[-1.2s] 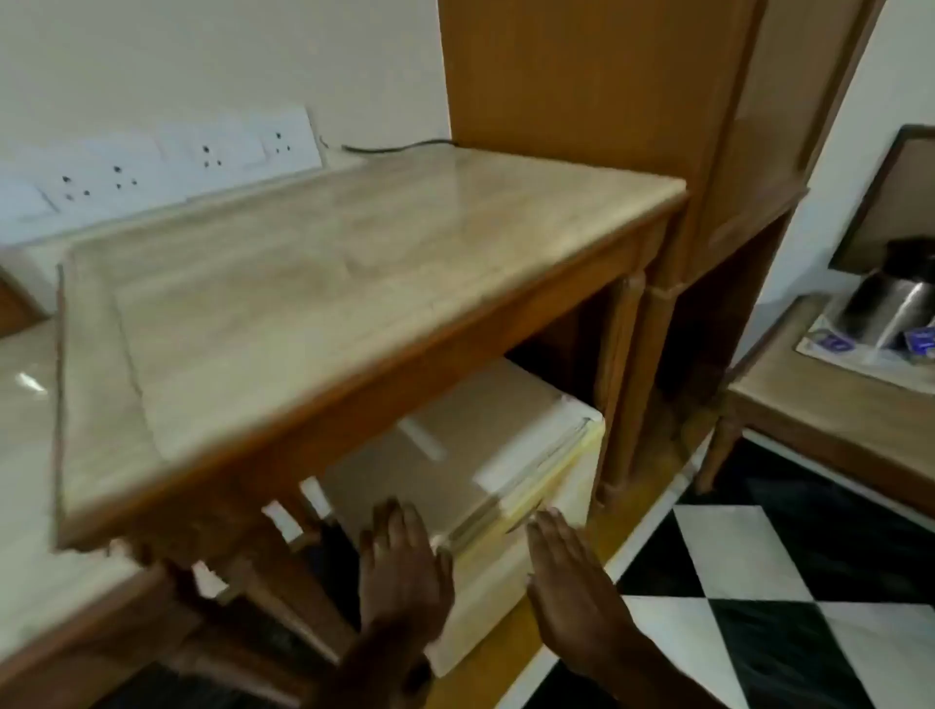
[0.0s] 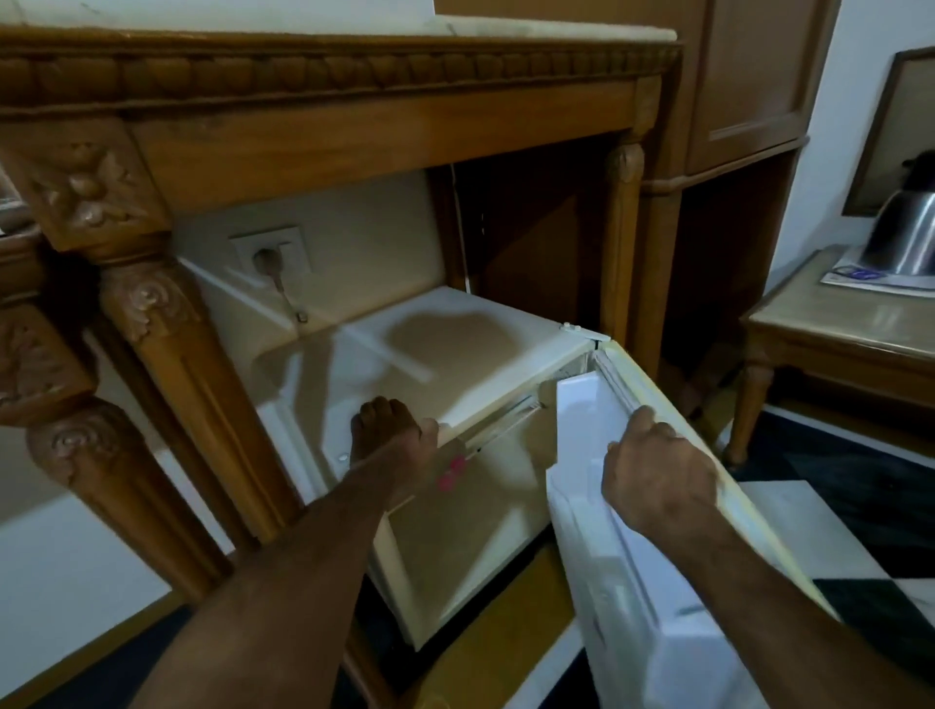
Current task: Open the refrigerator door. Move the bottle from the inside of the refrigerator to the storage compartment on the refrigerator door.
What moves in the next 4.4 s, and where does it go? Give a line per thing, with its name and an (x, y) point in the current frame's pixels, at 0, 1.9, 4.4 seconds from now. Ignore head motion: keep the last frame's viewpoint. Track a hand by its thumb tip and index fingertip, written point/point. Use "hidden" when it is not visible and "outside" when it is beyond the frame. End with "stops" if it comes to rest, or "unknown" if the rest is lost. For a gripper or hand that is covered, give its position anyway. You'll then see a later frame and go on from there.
white mini refrigerator door: (665, 548) (744, 493) (744, 493)
clear water bottle with pink cap: hidden (642, 503) (624, 474)
left hand: (426, 452)/(396, 454) (427, 412)/(390, 426) (425, 417)/(388, 417)
right hand: (620, 479)/(659, 455) (632, 502)/(653, 492) (593, 468)/(610, 458)

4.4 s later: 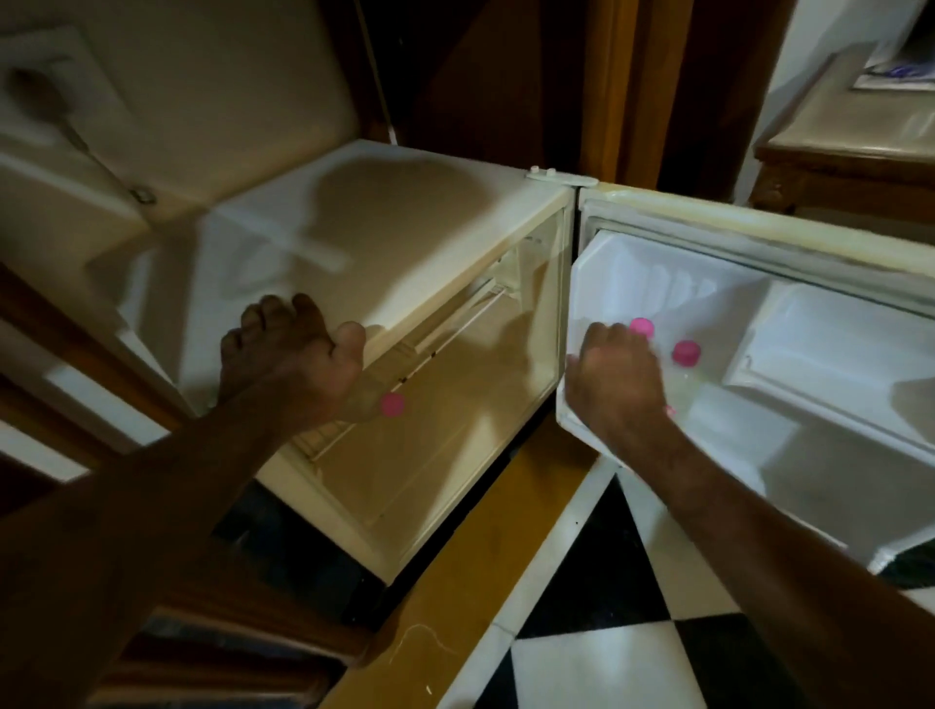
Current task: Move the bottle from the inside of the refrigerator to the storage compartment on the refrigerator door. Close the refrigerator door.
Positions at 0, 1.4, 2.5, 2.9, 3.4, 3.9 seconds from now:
white mini refrigerator door: (767, 373) (767, 373) (767, 373) (821, 385) (708, 477) (449, 451)
clear water bottle with pink cap: (362, 401) (706, 426) (733, 423) (722, 431) (722, 431) hidden
left hand: (341, 324)/(291, 330) (329, 296)/(303, 335) (343, 313)/(298, 337) (344, 314)/(295, 326) stops
right hand: (586, 363)/(608, 348) (701, 421)/(715, 378) (666, 456)/(702, 433) outside (760, 349)/(740, 368) (461, 338)/(433, 318)

